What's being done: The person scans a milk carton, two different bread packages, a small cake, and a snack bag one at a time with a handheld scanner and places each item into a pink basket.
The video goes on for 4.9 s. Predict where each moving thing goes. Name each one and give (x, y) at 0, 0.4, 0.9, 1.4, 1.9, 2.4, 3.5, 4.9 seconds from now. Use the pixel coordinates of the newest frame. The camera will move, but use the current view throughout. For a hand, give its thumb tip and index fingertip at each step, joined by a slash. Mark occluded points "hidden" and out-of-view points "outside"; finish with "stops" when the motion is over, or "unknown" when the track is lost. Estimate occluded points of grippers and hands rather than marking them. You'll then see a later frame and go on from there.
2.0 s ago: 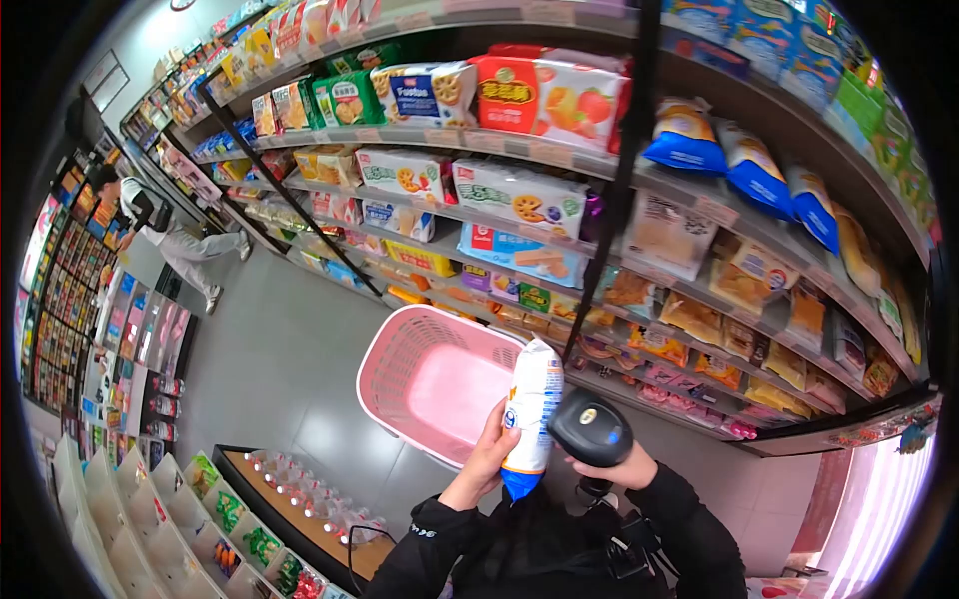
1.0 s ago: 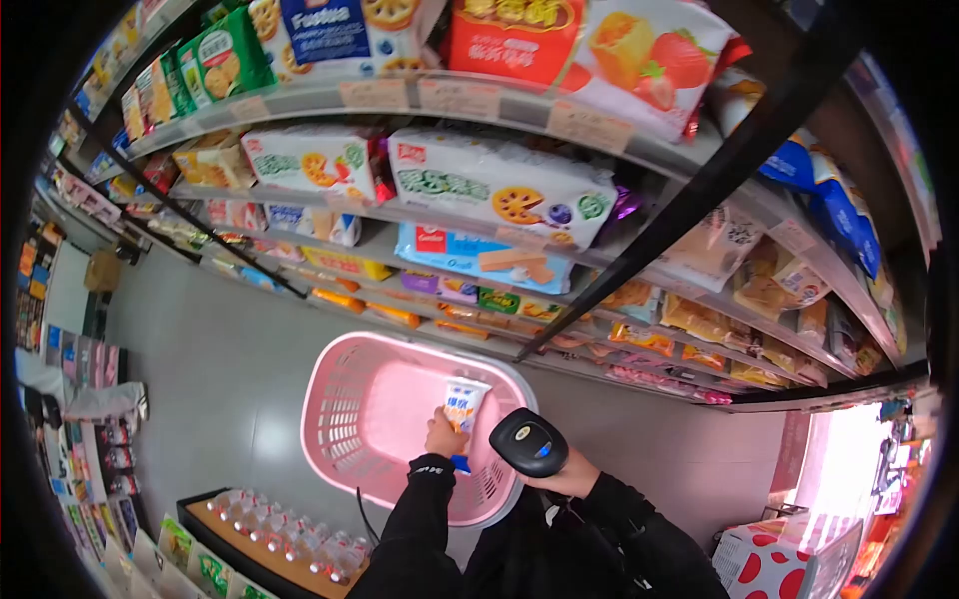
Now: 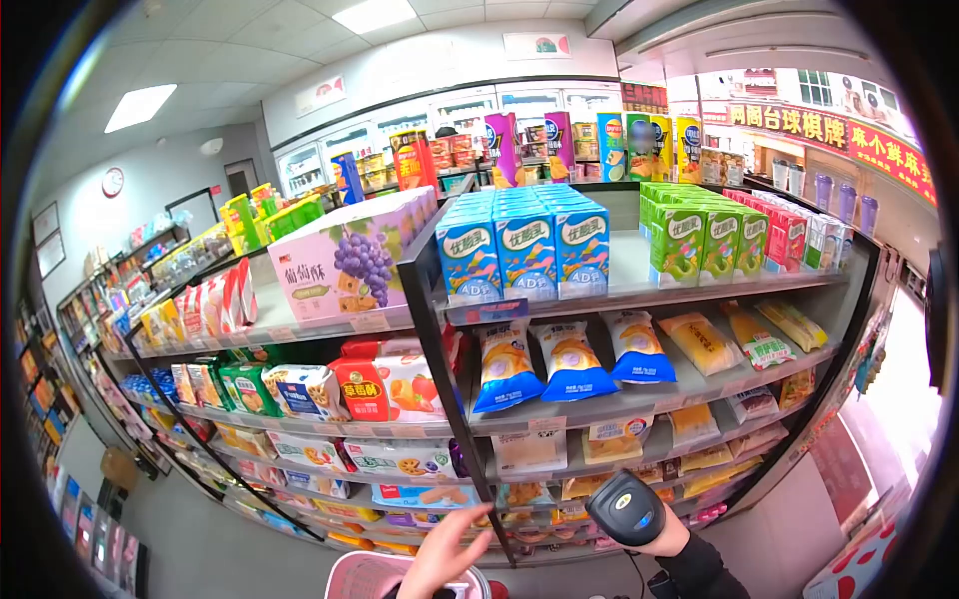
black handheld barcode scanner: (625, 509) (668, 481) (677, 477) (658, 488) (568, 545) (512, 589) outside outside
white and blue bread bag: (505, 367) (511, 358) (506, 364) (505, 452) (431, 558) (411, 590) (383, 596) (395, 590)
left hand: (490, 537)/(485, 509) (536, 362)/(507, 333) (520, 360)/(498, 324) (538, 481)/(482, 440) (415, 569)/(452, 536) outside/(435, 581) outside/(404, 595) (369, 596)/(397, 589)
right hand: (612, 544)/(607, 509) (670, 512)/(654, 478) (682, 504)/(662, 471) (668, 516)/(643, 475) (583, 576)/(551, 544) outside/(500, 590) outside outside

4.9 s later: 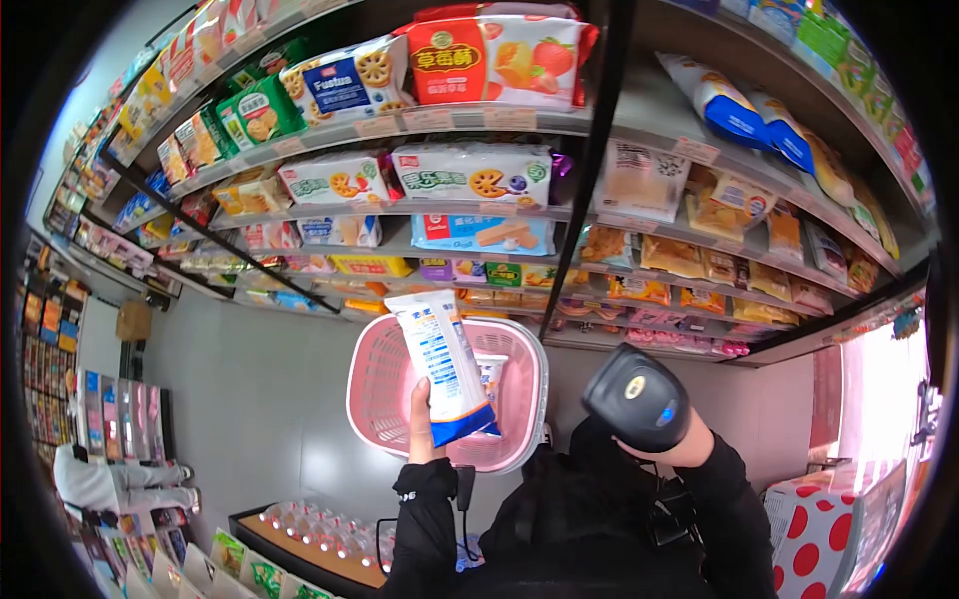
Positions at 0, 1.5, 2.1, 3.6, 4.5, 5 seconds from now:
black handheld barcode scanner: (637, 397) (823, 204) (798, 131) (673, 479) (589, 468) (610, 465)
white and blue bread bag: (445, 367) (500, 381) stops
white and blue bread bag: (716, 102) (716, 102) (717, 85) (568, 378) (424, 437) (451, 415)
left hand: (419, 381)/(450, 367) (690, 218)/(677, 189) (725, 101)/(694, 92) (526, 440)/(563, 366) (430, 501)/(459, 422) (460, 477)/(478, 405)
right hand: (621, 450)/(619, 396) (811, 245)/(810, 200) (799, 169)/(788, 147) (679, 502)/(629, 399) (603, 513)/(580, 470) (619, 512)/(604, 469)

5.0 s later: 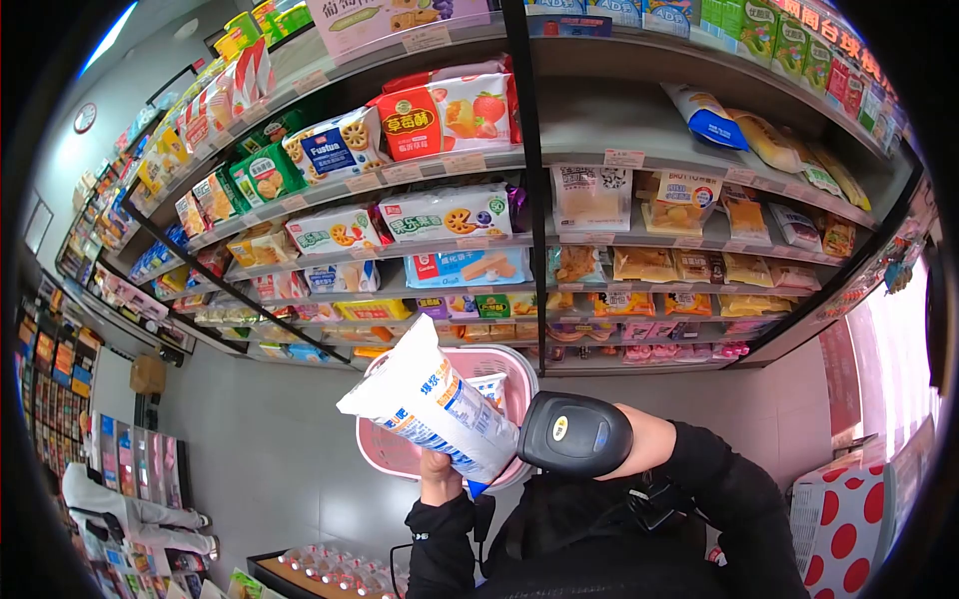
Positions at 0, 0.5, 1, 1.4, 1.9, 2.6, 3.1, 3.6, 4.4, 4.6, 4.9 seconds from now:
black handheld barcode scanner: (574, 434) (597, 411) (653, 385) (686, 384) (707, 332) (772, 126) (767, 125) (771, 218) (721, 272) (710, 294) (675, 333)
white and blue bread bag: (435, 407) (447, 400) (471, 409) (489, 396) (493, 400) hidden hidden hidden hidden hidden hidden
white and blue bread bag: (706, 117) (706, 117) (706, 117) (706, 117) (706, 117) (706, 117) (705, 110) (687, 121) (558, 262) (557, 272) (518, 324)
left hand: (443, 458)/(460, 402) (442, 438)/(456, 397) (478, 416)/(469, 407) (512, 416)/(468, 400) (493, 417)/(474, 406) (706, 107)/(681, 94) (714, 106)/(689, 109) (685, 176)/(652, 153) (540, 305)/(603, 276) (532, 322)/(595, 278) (500, 403)/(558, 325)
right hand: (590, 480)/(569, 439) (603, 457)/(587, 411) (641, 426)/(642, 390) (670, 421)/(676, 394) (698, 363)/(698, 335) (769, 147)/(763, 139) (775, 152)/(762, 139) (789, 255)/(752, 174) (741, 319)/(703, 267) (731, 342)/(695, 290) (703, 381)/(662, 329)

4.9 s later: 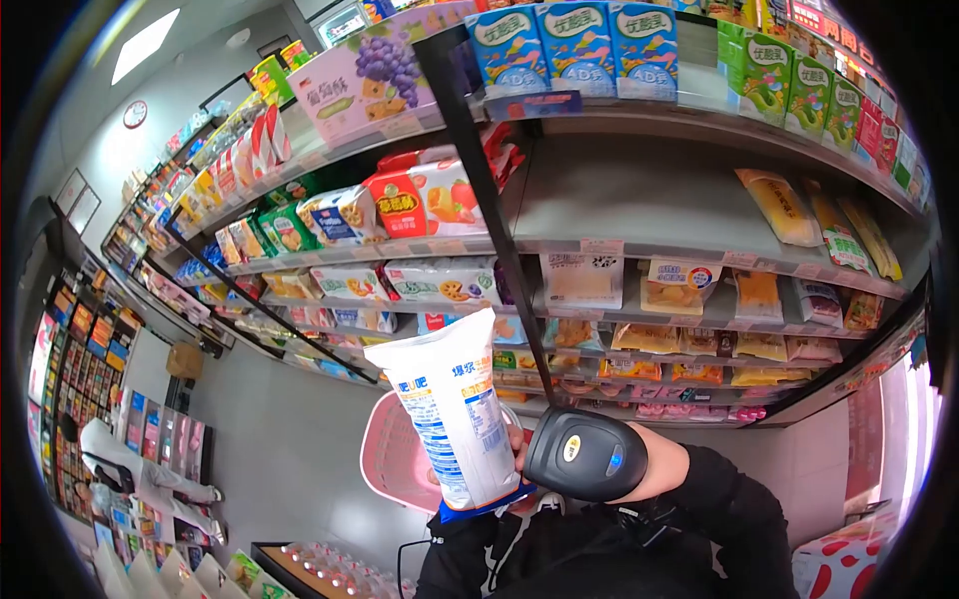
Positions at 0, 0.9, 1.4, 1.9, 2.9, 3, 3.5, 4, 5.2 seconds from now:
black handheld barcode scanner: (584, 454) (551, 479) (546, 462) (557, 451) (612, 400) (665, 381) (860, 282) (840, 226) (794, 350)
white and blue bread bag: (454, 416) (444, 428) (491, 456) (497, 461) (479, 437) (503, 483) stops
yellow cake in clear wrapper: (779, 207) (779, 207) (779, 207) (779, 207) (779, 207) (779, 207) (779, 207) (779, 206) (698, 247)
left hand: (425, 477)/(494, 419) (397, 482)/(443, 443) (481, 478)/(454, 451) (482, 491)/(457, 458) (500, 472)/(494, 451) (526, 459)/(522, 439) (728, 324)/(724, 299) (798, 200)/(769, 182) (683, 291)/(690, 286)
right hand: (598, 503)/(573, 447) (546, 526)/(538, 471) (537, 499)/(539, 464) (547, 489)/(549, 456) (602, 443)/(603, 397) (651, 425)/(653, 377) (848, 309)/(851, 279) (838, 245)/(828, 234) (802, 375)/(775, 306)

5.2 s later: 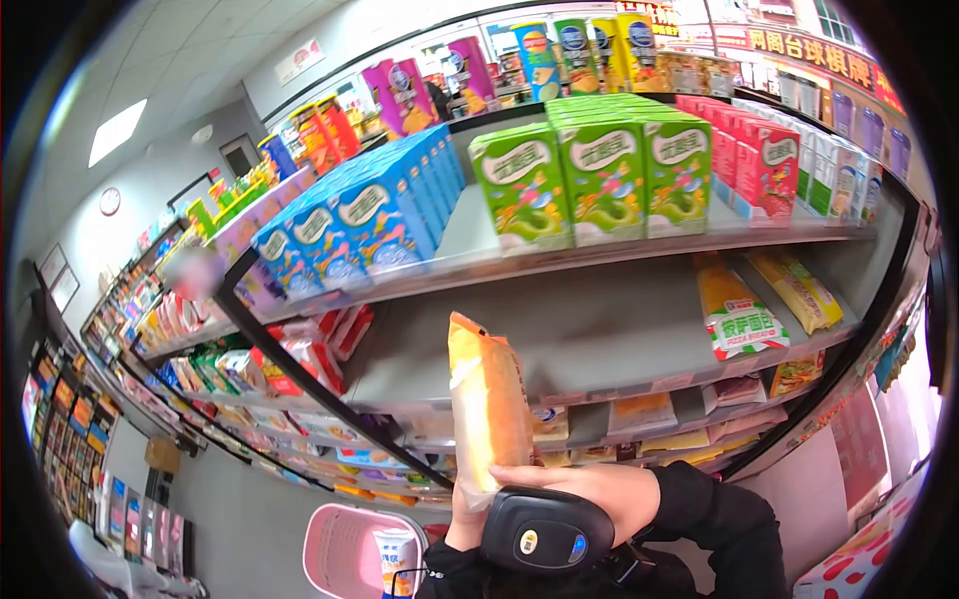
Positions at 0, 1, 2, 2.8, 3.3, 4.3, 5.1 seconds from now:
black handheld barcode scanner: (545, 532) (391, 568) (357, 593) (415, 576) (455, 573) (611, 489) (799, 326)
yellow cake in clear wrapper: (487, 407) (309, 541) (329, 541) (367, 556) (385, 549) hidden hidden
left hand: (462, 456)/(499, 437) (282, 563)/(324, 531) (305, 549)/(337, 540) (368, 565)/(361, 559) (393, 563)/(373, 551) (441, 558)/(437, 530) (748, 337)/(725, 310)
right hand: (568, 552)/(511, 491) (396, 596)/(382, 559) outside/(357, 593) (408, 598)/(412, 578) (444, 594)/(451, 580) (592, 531)/(602, 489) (788, 359)/(786, 343)

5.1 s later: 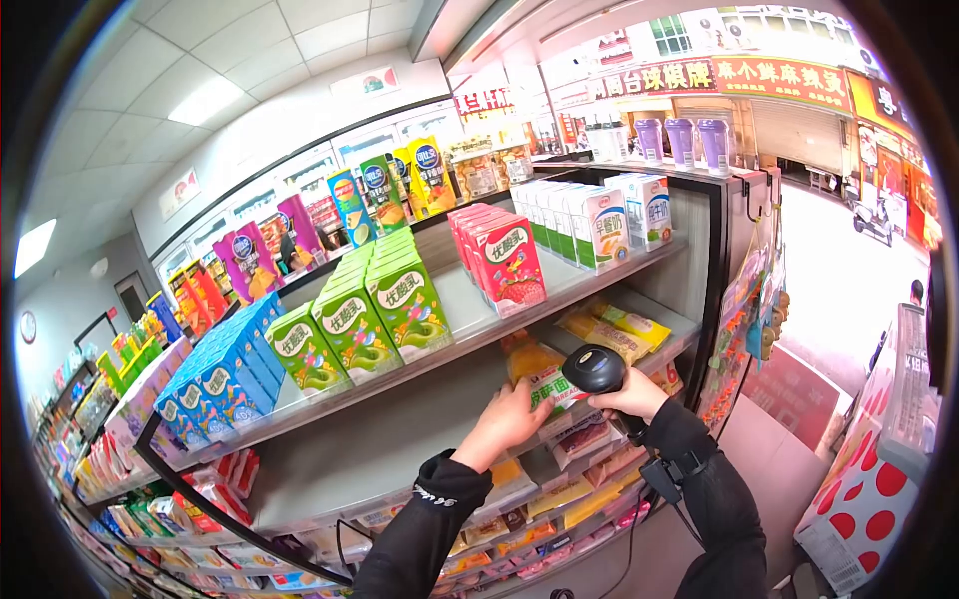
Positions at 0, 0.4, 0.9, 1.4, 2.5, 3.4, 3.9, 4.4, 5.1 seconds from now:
black handheld barcode scanner: (596, 371) (597, 358) (572, 367) (583, 416) outside outside outside outside outside
triangular pizza bread bag: (539, 373) (535, 371) (521, 364) (487, 403) outside outside outside outside outside
left hand: (547, 401)/(524, 384) (548, 401)/(524, 379) (522, 383)/(514, 356) (465, 400)/(473, 383) outside outside outside outside outside
right hand: (593, 404)/(590, 390) (593, 386)/(587, 372) (571, 399)/(561, 385) (575, 450)/(575, 434) outside outside outside outside outside

